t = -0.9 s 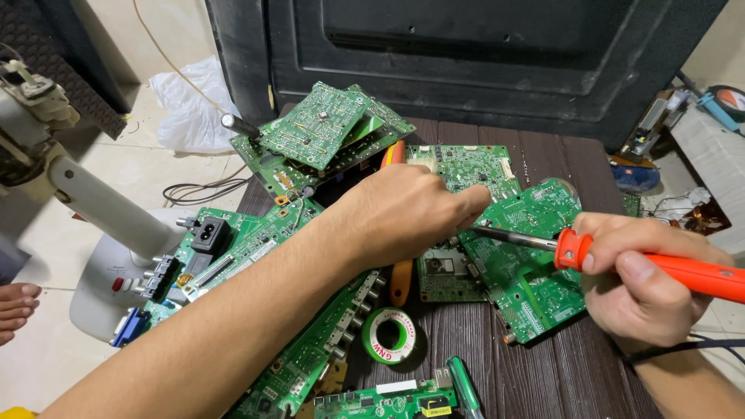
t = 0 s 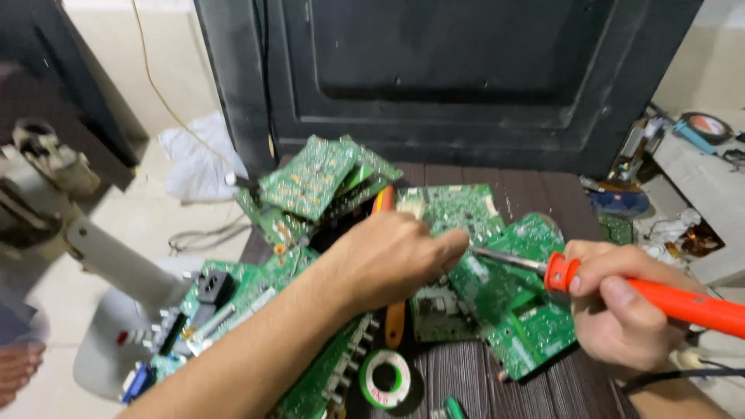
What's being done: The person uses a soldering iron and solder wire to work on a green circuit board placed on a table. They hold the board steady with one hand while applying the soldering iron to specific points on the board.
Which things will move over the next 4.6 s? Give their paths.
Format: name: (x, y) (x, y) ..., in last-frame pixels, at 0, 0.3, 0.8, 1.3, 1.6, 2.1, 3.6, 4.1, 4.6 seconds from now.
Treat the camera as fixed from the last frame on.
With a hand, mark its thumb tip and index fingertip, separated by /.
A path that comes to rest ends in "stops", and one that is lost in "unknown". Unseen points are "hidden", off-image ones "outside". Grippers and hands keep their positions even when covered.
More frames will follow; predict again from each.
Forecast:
orange-handled soldering iron: (605, 285) (620, 287) (619, 283) (623, 248) (620, 244) (623, 249) (626, 245) (628, 245) (636, 261)
left hand: (445, 247)/(437, 258) (440, 249)/(438, 262) (446, 250)/(437, 261) (450, 277)/(452, 258) (439, 275)/(443, 255) (456, 290)/(492, 251) (486, 315)/(491, 256) (495, 316)/(483, 252) (498, 322)/(488, 248)
right hand: (610, 287)/(578, 287) (625, 287)/(588, 290) (623, 283)/(589, 286) (628, 250)/(602, 235) (626, 247)/(598, 233) (634, 251)/(603, 235) (646, 249)/(608, 232) (646, 249)/(609, 232) (654, 254)/(614, 256)

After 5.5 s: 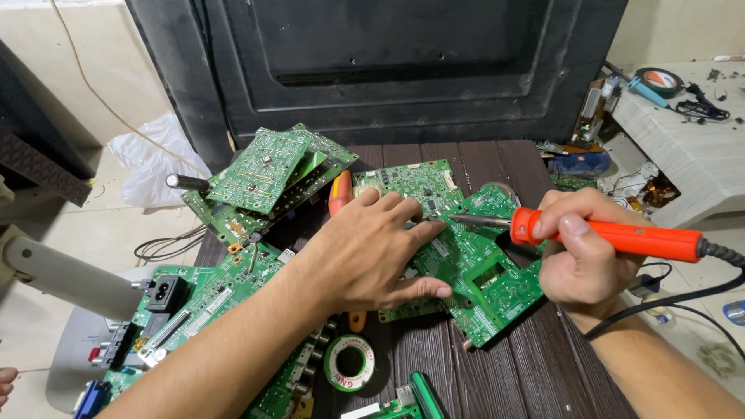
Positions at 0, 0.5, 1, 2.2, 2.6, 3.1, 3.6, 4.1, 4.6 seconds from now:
left hand: (452, 297)/(438, 222) (452, 298)/(439, 222) (451, 298)/(439, 221) (451, 298)/(437, 223) (450, 297)/(438, 223) (449, 294)/(434, 218) (452, 294)/(425, 230) stops

